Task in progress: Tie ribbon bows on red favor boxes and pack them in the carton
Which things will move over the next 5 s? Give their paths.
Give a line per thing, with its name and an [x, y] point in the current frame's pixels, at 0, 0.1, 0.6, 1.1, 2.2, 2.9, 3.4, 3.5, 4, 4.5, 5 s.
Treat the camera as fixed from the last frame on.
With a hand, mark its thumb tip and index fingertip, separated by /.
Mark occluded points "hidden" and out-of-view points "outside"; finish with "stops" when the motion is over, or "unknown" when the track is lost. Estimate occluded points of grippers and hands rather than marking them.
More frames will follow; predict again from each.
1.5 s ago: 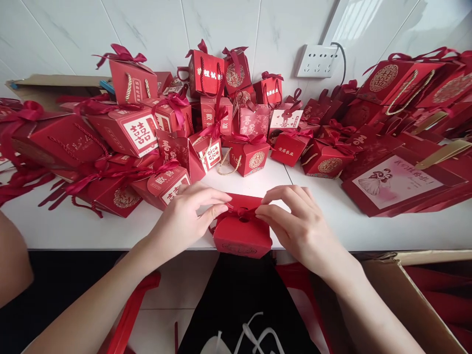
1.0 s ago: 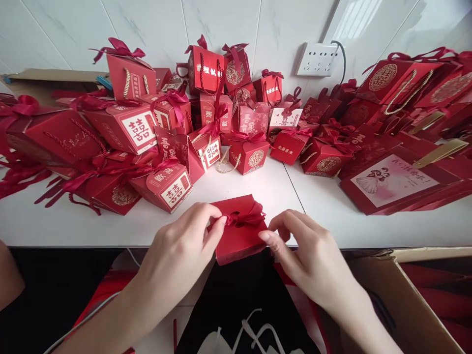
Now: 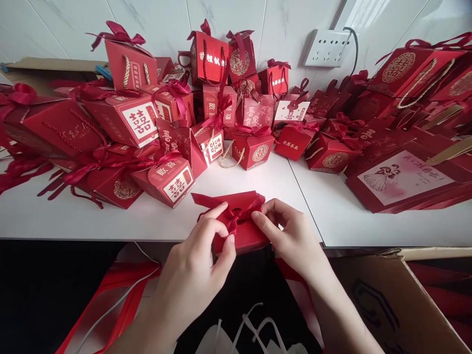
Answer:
red favor box with gold emblem and red cord: [240, 224] [241, 225] [242, 225] [243, 224] [246, 226] [248, 232] [252, 230] [252, 230] [253, 229] [246, 228] [251, 228]
left hand: [227, 237]/[223, 242] [227, 234]/[220, 241] [215, 225]/[206, 238] [220, 215]/[210, 233] [222, 219]/[210, 231] [220, 222]/[242, 219] [243, 217]/[247, 219] [243, 216]/[247, 220] [240, 217]/[250, 206] [217, 207]/[212, 214] [225, 216]/[212, 234]
right hand: [253, 212]/[259, 224] [255, 212]/[262, 224] [261, 212]/[270, 229] [261, 209]/[269, 227] [251, 200]/[264, 196] [233, 197]/[231, 189] [268, 194]/[267, 208] [265, 192]/[267, 202] [253, 181]/[262, 193] [263, 216]/[284, 237] [273, 213]/[286, 231]

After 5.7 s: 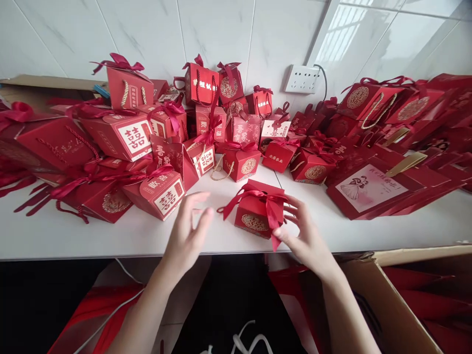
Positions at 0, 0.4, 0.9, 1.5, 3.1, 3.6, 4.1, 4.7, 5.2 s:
red favor box with gold emblem and red cord: [259, 209] [264, 206] [273, 217] [284, 245] hidden outside [444, 352] hidden hidden
left hand: [208, 205]/[206, 196] [244, 205]/[234, 210] [240, 251]/[232, 275] [253, 224]/[247, 226] [418, 334]/[428, 331] [418, 336]/[429, 332] [419, 335]/[435, 332] [266, 194]/[275, 187] [227, 164]/[219, 154]
right hand: [277, 224]/[284, 197] [266, 237]/[281, 181] [266, 251]/[282, 189] [273, 265]/[299, 208] outside unknown

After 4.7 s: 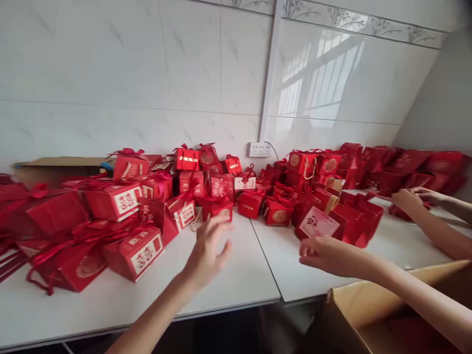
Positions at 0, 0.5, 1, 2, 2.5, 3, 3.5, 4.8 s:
small red favor box with gold rope handles: [217, 209] [218, 212] [220, 230] [218, 240] [217, 239] [214, 238] [220, 241] [215, 245]
left hand: [228, 240]/[234, 232] [205, 216]/[200, 208] unknown
right hand: [300, 259]/[301, 263] [209, 214]/[226, 195] [228, 201]/[231, 214] [226, 218]/[235, 224] [246, 168]/[249, 180] [240, 152]/[226, 170] [216, 219]/[226, 216] [217, 194]/[220, 207]

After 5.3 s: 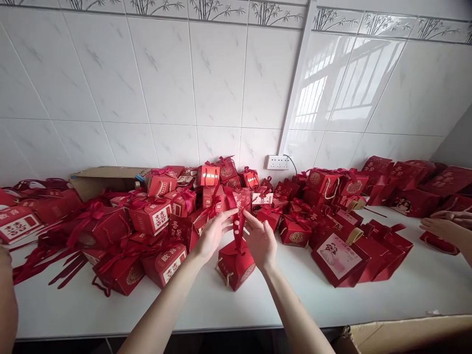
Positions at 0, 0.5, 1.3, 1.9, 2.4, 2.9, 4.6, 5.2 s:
small red favor box with gold rope handles: [237, 264] [240, 266] [238, 262] [237, 263] [238, 266] [238, 274] [234, 277] [237, 270]
red favor box with white double-happiness label: hidden hidden hidden hidden [134, 243] [134, 243] [188, 297] [203, 289]
left hand: [224, 209]/[239, 209] [230, 210]/[239, 215] [238, 250]/[239, 254] [230, 251]/[232, 256] [232, 256]/[233, 259] [228, 259]/[231, 258] [190, 323]/[158, 318] [179, 312]/[175, 283]
right hand: [264, 219]/[243, 212] [276, 214]/[254, 214] [241, 256]/[239, 261] [239, 256]/[237, 257] [241, 255]/[240, 260] [238, 265]/[241, 272] [240, 266]/[240, 272] [243, 264]/[245, 270]

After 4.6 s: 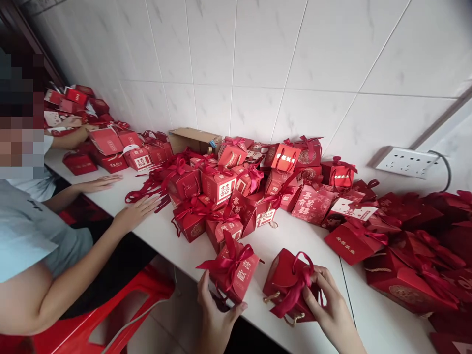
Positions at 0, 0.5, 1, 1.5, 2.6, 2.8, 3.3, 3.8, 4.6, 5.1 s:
small red favor box with gold rope handles: [291, 287] [299, 285] [307, 285] [304, 276] [296, 280] [297, 282] [295, 281] [300, 280] [309, 279] [305, 279]
red favor box with white double-happiness label: [235, 270] [252, 276] [258, 296] [249, 270] [193, 216] [184, 208] [192, 197] [198, 195] stops
left hand: [233, 295]/[208, 272] [227, 282]/[227, 254] [236, 313]/[247, 259] [245, 294]/[232, 238] unknown
right hand: [303, 282]/[300, 286] [310, 284]/[310, 290] [324, 290]/[329, 296] [314, 281]/[312, 281] [311, 283]/[307, 279] stops

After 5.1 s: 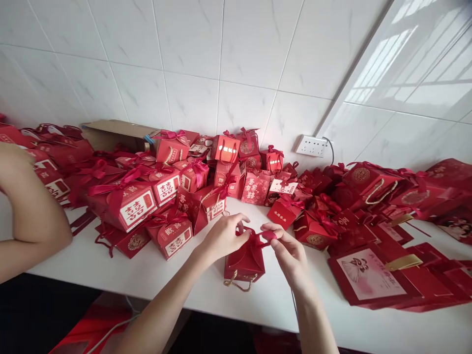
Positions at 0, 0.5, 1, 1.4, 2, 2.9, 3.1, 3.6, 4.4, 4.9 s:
small red favor box with gold rope handles: [244, 259] [243, 258] [246, 258] [246, 262] [242, 262] [250, 229] [249, 230] [254, 230] stops
left hand: [247, 229]/[248, 220] [234, 222]/[237, 224] [231, 199]/[231, 216] [231, 206]/[241, 189] [247, 177]/[245, 188] [256, 182]/[253, 197] [264, 190]/[261, 194] [259, 189]/[257, 201] [257, 194]/[259, 202] [254, 195]/[258, 203]
right hand: [272, 239]/[268, 246] [277, 236]/[276, 242] [279, 234]/[274, 229] [272, 209]/[267, 212] [264, 192]/[260, 195] [268, 193]/[265, 195] [265, 195]/[264, 196] [261, 195]/[265, 192] [255, 205]/[257, 196] [262, 199]/[257, 192]

